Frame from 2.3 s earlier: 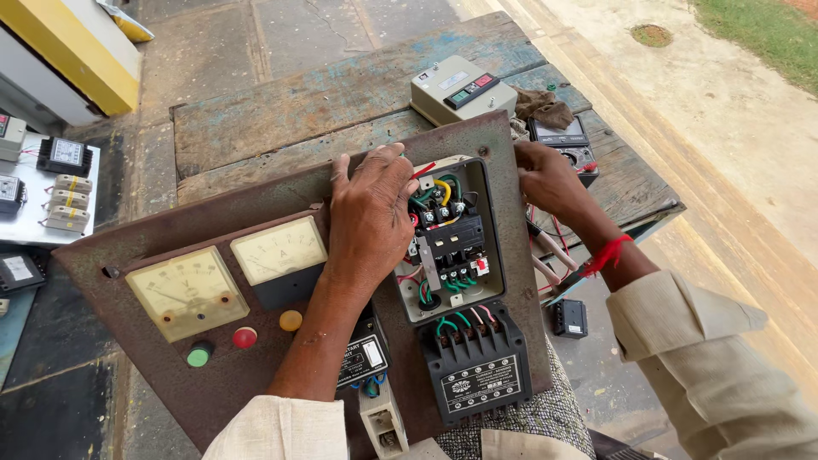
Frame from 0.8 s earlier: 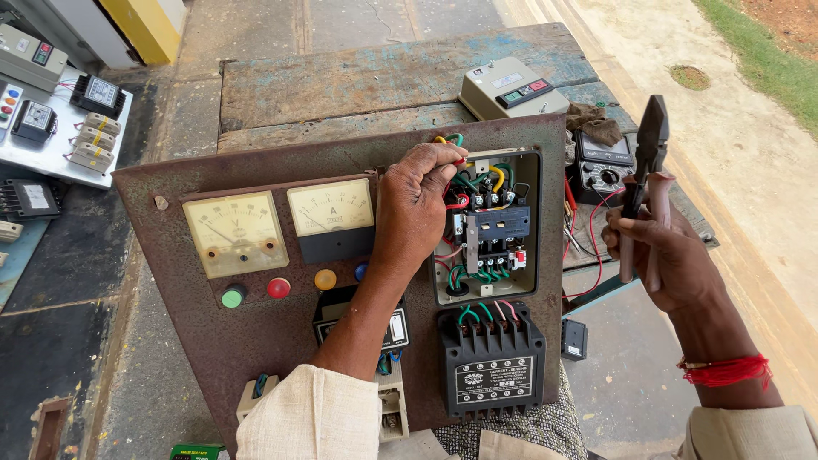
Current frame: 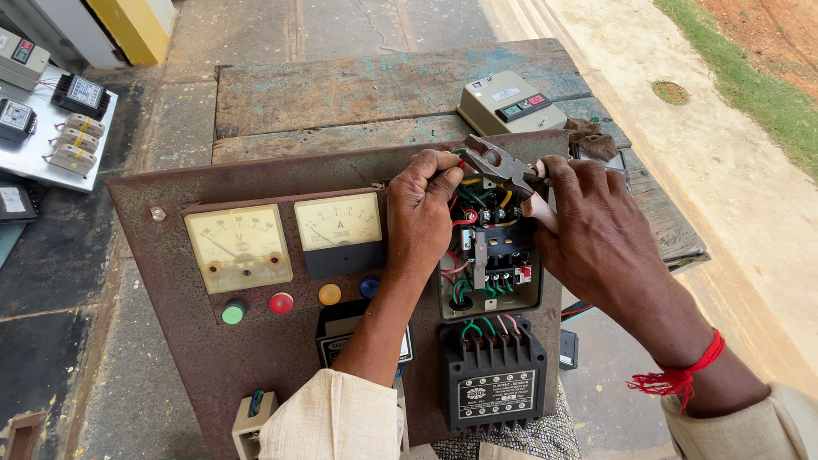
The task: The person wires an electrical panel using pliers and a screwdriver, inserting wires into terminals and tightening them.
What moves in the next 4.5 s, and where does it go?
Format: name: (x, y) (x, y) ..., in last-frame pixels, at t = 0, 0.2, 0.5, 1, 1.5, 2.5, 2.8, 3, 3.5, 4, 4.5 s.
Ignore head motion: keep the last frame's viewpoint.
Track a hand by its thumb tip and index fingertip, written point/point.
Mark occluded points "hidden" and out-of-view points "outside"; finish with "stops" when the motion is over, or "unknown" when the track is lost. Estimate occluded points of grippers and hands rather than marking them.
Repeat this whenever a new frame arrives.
pliers with pale pink handles: (524, 183) (520, 183) (516, 184) (501, 193) (505, 193) (500, 193) (505, 193) stops
red wire: (460, 164) (455, 164) (460, 168) hidden hidden (473, 159) (477, 159) (479, 159) (470, 162) hidden hidden
right hand: (538, 226)/(547, 161) (535, 225)/(542, 160) (535, 226)/(544, 171) (516, 238)/(523, 204) (515, 228)/(542, 215) (514, 239)/(516, 205) (516, 236)/(538, 206) (521, 235)/(540, 208) (522, 226)/(535, 170) (520, 224)/(539, 171) (524, 235)/(537, 204)

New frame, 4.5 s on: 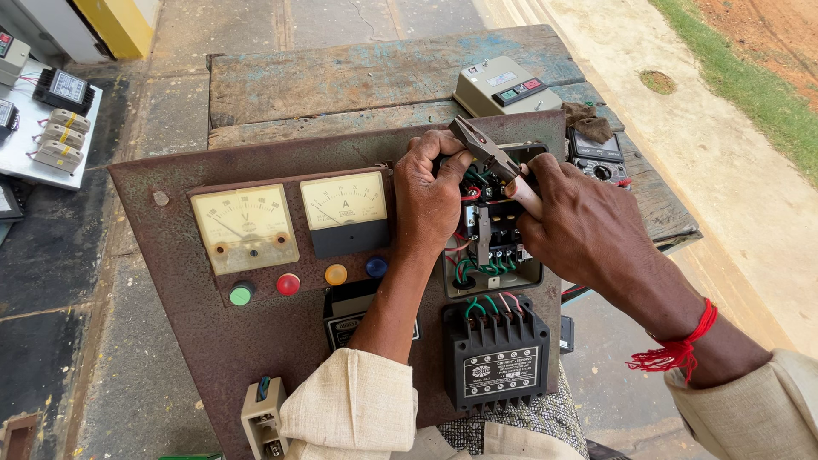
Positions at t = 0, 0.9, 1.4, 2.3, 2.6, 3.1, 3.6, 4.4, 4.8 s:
pliers with pale pink handles: (510, 172) (513, 174) (515, 173) (510, 180) (511, 172) (526, 153) (519, 142) (519, 176) (521, 177)
right hand: (525, 213)/(537, 183) (523, 212)/(538, 166) (521, 207)/(540, 155) (521, 217)/(535, 182) (522, 209)/(534, 153) (528, 176)/(533, 118) (531, 155)/(526, 107) (533, 216)/(543, 176) (532, 218)/(551, 198)

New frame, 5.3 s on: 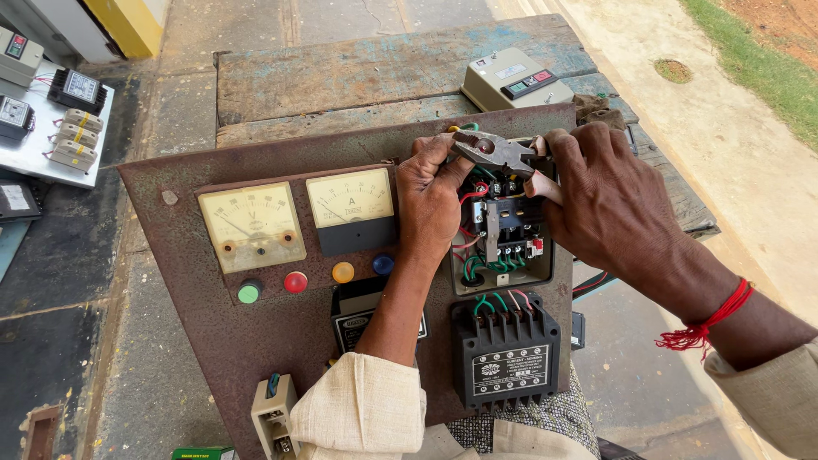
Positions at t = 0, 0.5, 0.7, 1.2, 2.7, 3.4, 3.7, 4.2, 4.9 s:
pliers with pale pink handles: (530, 166) (524, 168) (518, 171) (506, 160) (618, 139) (624, 176) (569, 164) (538, 162) (523, 164)
red wire: (478, 147) hidden hidden hidden (456, 153) (471, 144) (472, 141) (470, 142) hidden
left hand: (475, 153)/(475, 136) (481, 159)/(478, 145) (495, 164)/(483, 148) (503, 140)/(484, 138) (486, 172)/(473, 150) (464, 152)/(472, 136) stops
right hand: (544, 195)/(554, 138) (538, 205)/(535, 141) (519, 197)/(521, 167) (497, 186)/(511, 173) (605, 144)/(584, 133) (618, 184)/(592, 182) (576, 213)/(574, 189) (547, 210)/(556, 141) (534, 202)/(546, 147)

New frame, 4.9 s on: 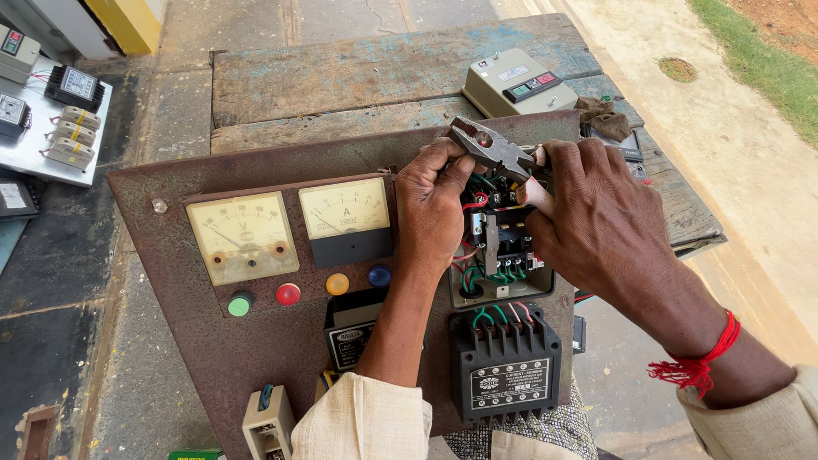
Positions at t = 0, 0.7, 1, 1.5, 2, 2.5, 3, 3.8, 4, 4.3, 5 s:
pliers with pale pink handles: (528, 172) (519, 169) (521, 168) (611, 122) (688, 101) (566, 177) (551, 183) (542, 180) (533, 171) (520, 170) (601, 117)
red wire: hidden hidden hidden (464, 161) (467, 159) (496, 144) (501, 147) (491, 150) (489, 150) (474, 151) (458, 159)
left hand: (473, 159)/(482, 157) (515, 152)/(498, 150) (516, 144)/(500, 143) (519, 136)/(477, 176) (461, 166)/(477, 142) (490, 150)/(492, 141) (498, 154)/(500, 142) (503, 155)/(501, 155) (528, 155)/(508, 154) (522, 143)/(496, 147) (509, 164)/(476, 145)
right hand: (538, 213)/(552, 155) (512, 202)/(516, 177) (517, 204)/(518, 182) (586, 140)/(589, 114) (668, 105)/(640, 105) (568, 234)/(568, 207) (559, 238)/(569, 196) (553, 222)/(549, 173) (527, 199)/(537, 184) (512, 199)/(516, 178) (579, 145)/(566, 112)

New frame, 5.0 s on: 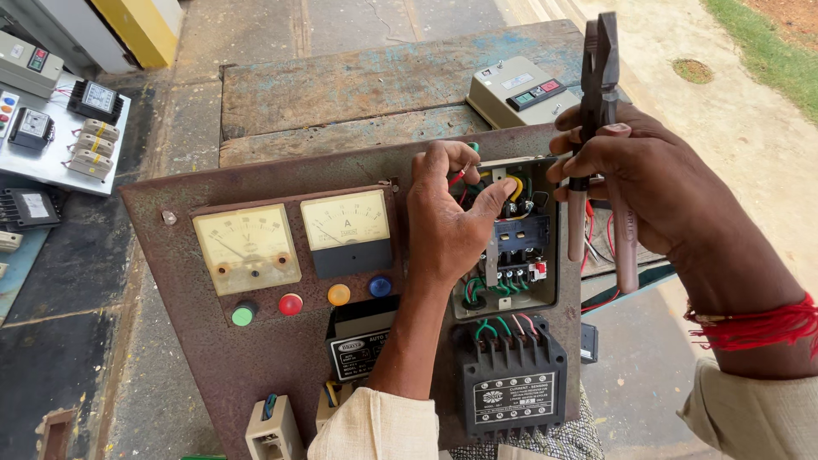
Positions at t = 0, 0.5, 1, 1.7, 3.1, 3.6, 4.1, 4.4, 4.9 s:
pliers with pale pink handles: (601, 134) (622, 222) (597, 236) hidden hidden hidden hidden hidden hidden
red wire: (458, 176) (491, 179) (487, 187) (485, 194) hidden (492, 196) (495, 199) stops
left hand: (509, 181)/(475, 163) (491, 181)/(499, 172) (487, 187)/(490, 178) (480, 194)/(483, 185) (477, 199)/(490, 183) (480, 200)/(490, 190) (485, 204)/(494, 192) stops
right hand: (579, 163)/(566, 129) (602, 217)/(599, 218) (591, 197)/(587, 184) (499, 190)/(510, 208) (504, 210)/(493, 190) (519, 178)/(523, 191) (510, 197)/(520, 204) (553, 188)/(542, 181) (508, 192)/(528, 210)

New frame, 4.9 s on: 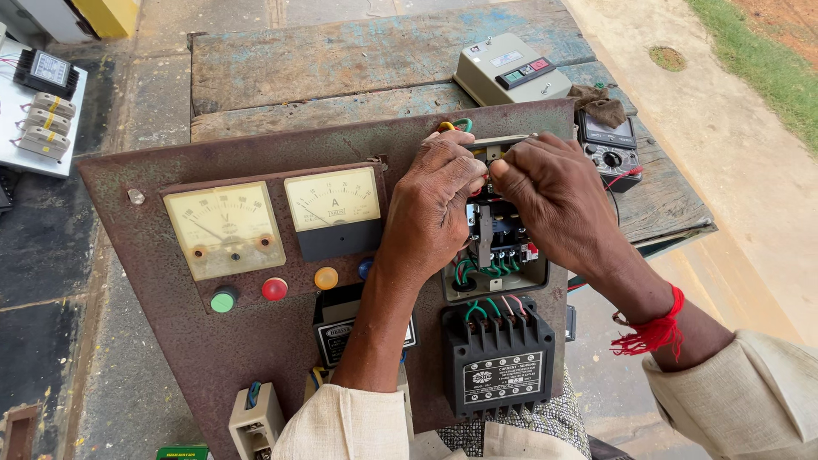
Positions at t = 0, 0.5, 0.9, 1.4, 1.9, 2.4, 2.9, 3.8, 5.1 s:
red wire: (486, 177) (486, 178) (483, 178) (485, 177) (475, 171) (481, 167) (474, 162) (471, 156) (456, 170)
left hand: (474, 180)/(485, 170) (480, 179)/(486, 168) (472, 182)/(485, 171) (474, 182)/(488, 168) (471, 167)/(480, 157) (471, 163)/(483, 154) (465, 159)/(473, 150) (453, 160)/(474, 143) (457, 171)/(454, 161)
right hand: (496, 168)/(516, 187) (499, 185)/(499, 171) (519, 160)/(517, 182) (492, 181)/(503, 183) (600, 145)/(585, 161) (576, 194)/(577, 182) (548, 199)/(557, 164) (558, 183)/(562, 183) outside/(669, 203)

